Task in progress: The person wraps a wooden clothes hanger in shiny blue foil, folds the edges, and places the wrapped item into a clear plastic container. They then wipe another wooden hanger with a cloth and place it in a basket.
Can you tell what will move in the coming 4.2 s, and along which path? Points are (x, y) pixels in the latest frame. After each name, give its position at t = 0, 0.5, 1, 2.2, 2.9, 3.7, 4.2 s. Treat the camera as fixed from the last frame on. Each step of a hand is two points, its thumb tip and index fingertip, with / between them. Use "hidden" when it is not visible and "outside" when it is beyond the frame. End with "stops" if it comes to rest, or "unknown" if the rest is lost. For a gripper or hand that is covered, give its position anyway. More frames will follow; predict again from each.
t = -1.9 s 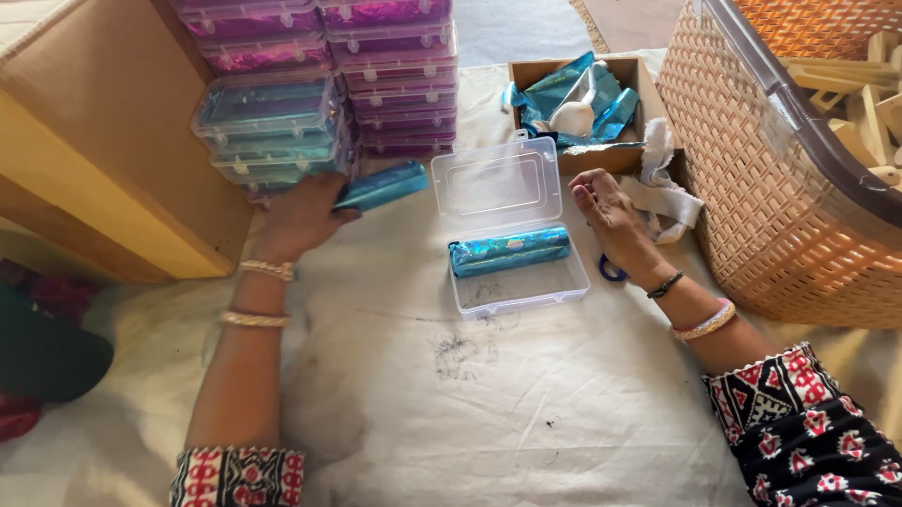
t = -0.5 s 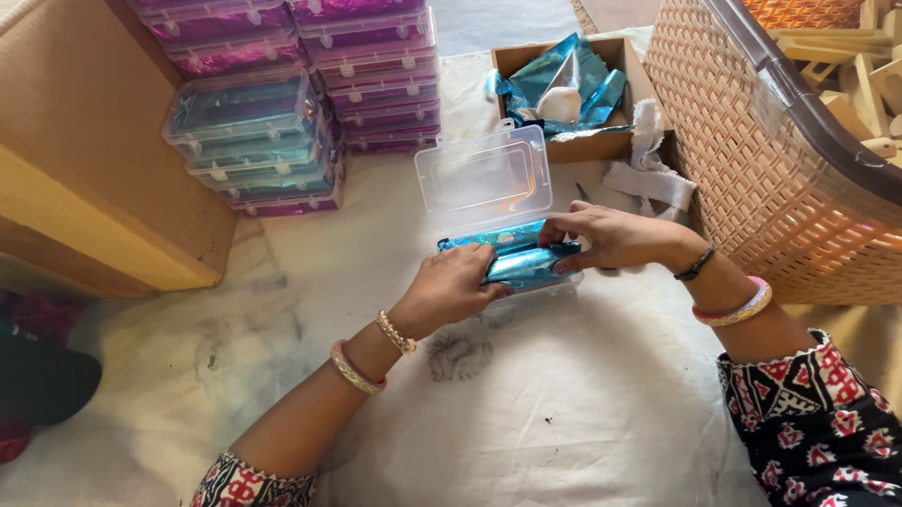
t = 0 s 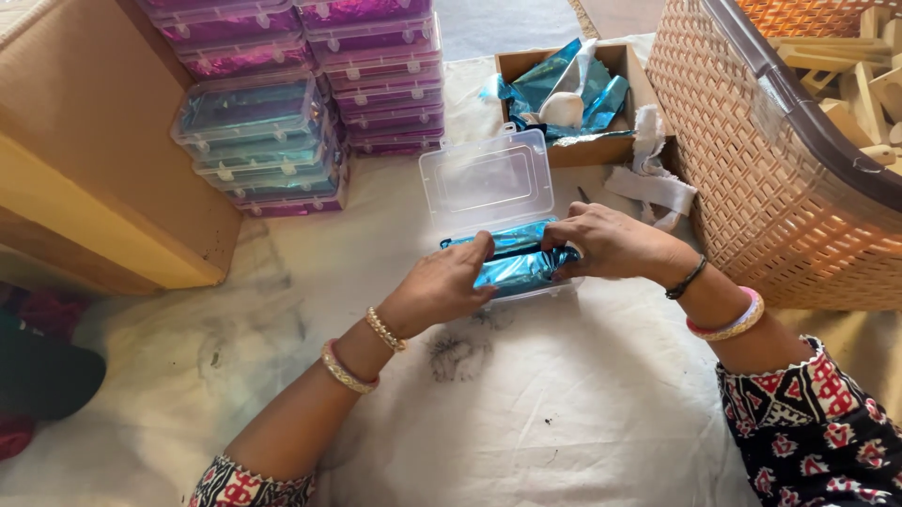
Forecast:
left hand: (495, 293)/(485, 259) (478, 300)/(471, 265) (481, 291)/(470, 252) (457, 237)/(439, 209) (448, 225)/(455, 234) (497, 321)/(525, 257) (490, 322)/(520, 257)
right hand: (556, 280)/(546, 253) (563, 287)/(543, 253) (563, 271)/(548, 235) (574, 268)/(549, 226) (588, 244)/(574, 229) (571, 284)/(543, 222) (558, 310)/(511, 231)

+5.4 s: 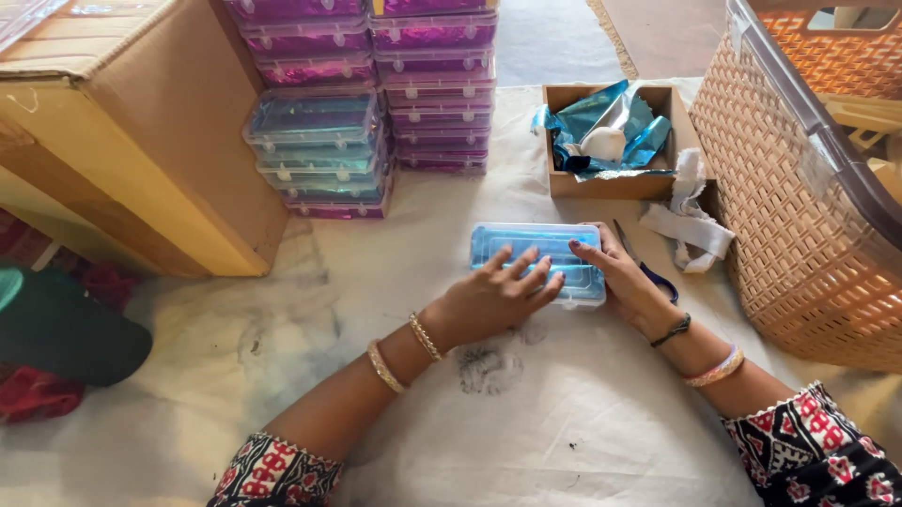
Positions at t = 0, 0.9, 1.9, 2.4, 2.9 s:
clear plastic box with hinged lid: (537, 262) (300, 95) stops
left hand: (529, 304)/(557, 274) (301, 152)/(308, 100) (602, 437)/(651, 404) (637, 488)/outside outside
right hand: (577, 243)/(573, 235) (555, 267)/(547, 251) (562, 284)/(550, 265) (596, 205)/(595, 181) outside

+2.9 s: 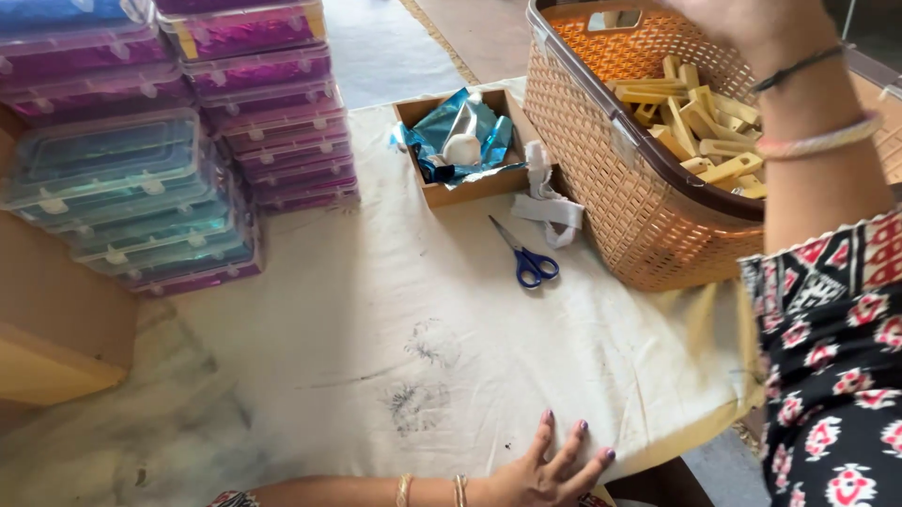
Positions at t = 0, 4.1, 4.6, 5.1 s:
slotted wooden block: hidden hidden (434, 208) (418, 253)
slotted wooden block: hidden hidden (397, 278) (457, 266)
left hand: (577, 497)/(595, 466) (535, 327)/(535, 311) (472, 278)/(457, 241) (423, 263)/(434, 256)

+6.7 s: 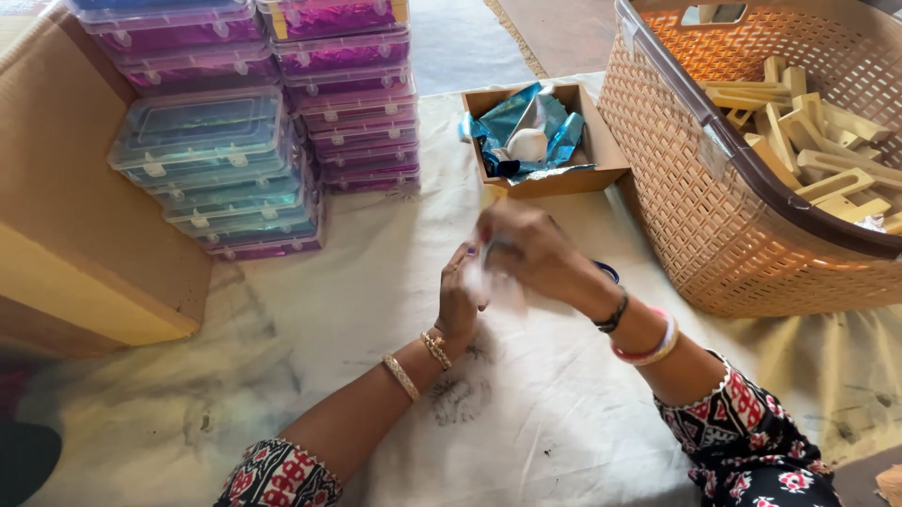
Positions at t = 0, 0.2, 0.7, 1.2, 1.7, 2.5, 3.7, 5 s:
white cloth strip: (489, 275) (498, 190) (532, 174) (465, 283) (514, 259) (503, 272) (590, 230) (594, 209)
slotted wooden block: (488, 239) (508, 208) (510, 253) (433, 226) (445, 238) (444, 240) (444, 240) (510, 266)
slotted wooden block: (536, 282) (536, 282) (536, 282) (536, 282) (536, 282) (524, 282) (506, 264) (512, 256)
left hand: (463, 262)/(481, 250) (485, 271)/(488, 257) (508, 267)/(512, 260) (438, 236)/(442, 248) (446, 254)/(432, 235) (486, 291)/(480, 262) (486, 292)/(467, 275) (491, 285)/(486, 258)
right hand: (489, 259)/(486, 250) (474, 264)/(468, 246) (556, 165)/(545, 180) (453, 270)/(460, 272) (508, 255)/(517, 235) (514, 282)/(495, 270) (588, 223)/(584, 222) (522, 266)/(514, 235)

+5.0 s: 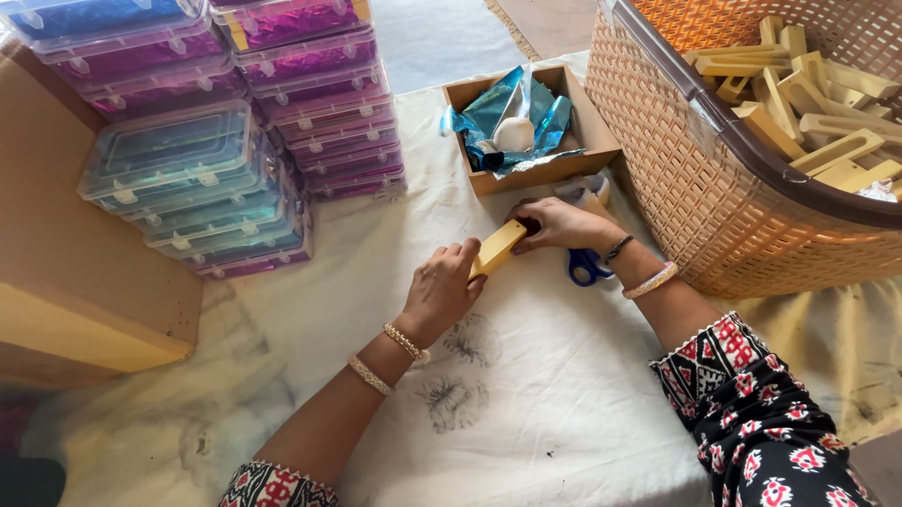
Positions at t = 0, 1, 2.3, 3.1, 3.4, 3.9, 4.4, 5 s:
slotted wooden block: (495, 258) (383, 222) (386, 230) stops
slotted wooden block: (493, 248) (380, 214) (381, 224) stops
slotted wooden block: hidden hidden hidden (864, 170) (862, 168) outside (818, 37) outside
slotted wooden block: hidden hidden hidden hidden hidden (807, 157) (791, 146) (814, 101)
left hand: (483, 278)/(475, 251) (380, 240)/(358, 200) (878, 185)/outside (851, 211)/(840, 199) (837, 215)/(829, 201) (844, 175)/(844, 157) (772, 131)/(769, 95) (758, 108)/(764, 89)
right hand: (515, 256)/(506, 224) (517, 256)/(503, 227) (547, 267)/(533, 242) (597, 405)/(581, 379) (591, 409)/(577, 385) (520, 266)/(510, 253) (495, 260)/(486, 250) (511, 263)/(506, 237)

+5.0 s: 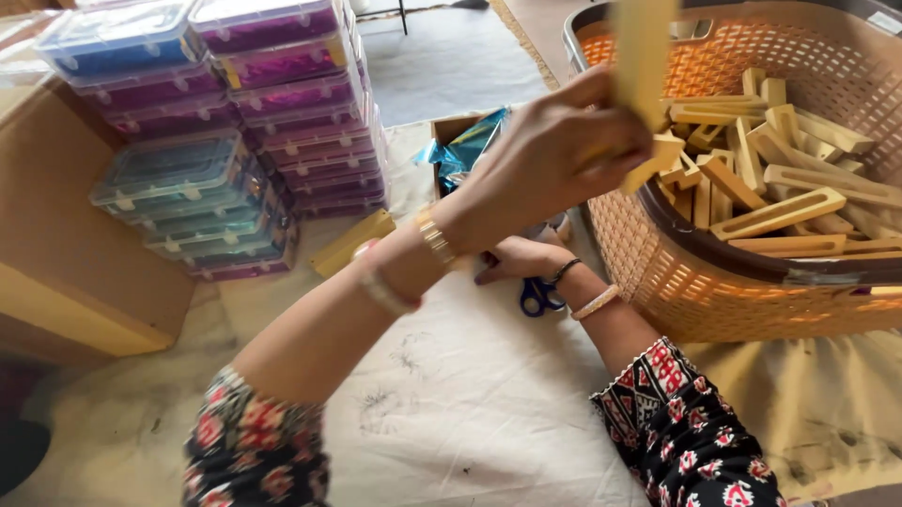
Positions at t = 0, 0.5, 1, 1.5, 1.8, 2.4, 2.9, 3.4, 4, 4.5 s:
white cloth strip: (555, 230) (555, 230) (555, 230) (542, 258) (546, 252) (421, 280) (414, 292) (416, 264) (511, 219) (460, 277)
slotted wooden block: (641, 59) (531, 162) (467, 221) (425, 260) (424, 256) (453, 260) (459, 251) (470, 247) (442, 242) (425, 262)
slotted wooden block: (650, 161) (419, 297) (391, 350) (412, 313) stops
left hand: (644, 161)/(646, 144) (427, 278)/(425, 268) (412, 267)/(406, 256) (420, 285)/(405, 261) (417, 268)/(414, 251) (426, 260)/(442, 261) (431, 261)/(444, 262) (450, 279)/(425, 253) (424, 248)/(407, 241) (397, 252)/(390, 243)
right hand: (478, 286)/(477, 262) (479, 277)/(465, 254) (412, 355)/(418, 297) (516, 249)/(532, 224) (558, 239)/(551, 228) (452, 285)/(436, 269) (448, 300)/(431, 294) (434, 281)/(429, 251) (506, 210)/(512, 215) (470, 287)/(465, 269)

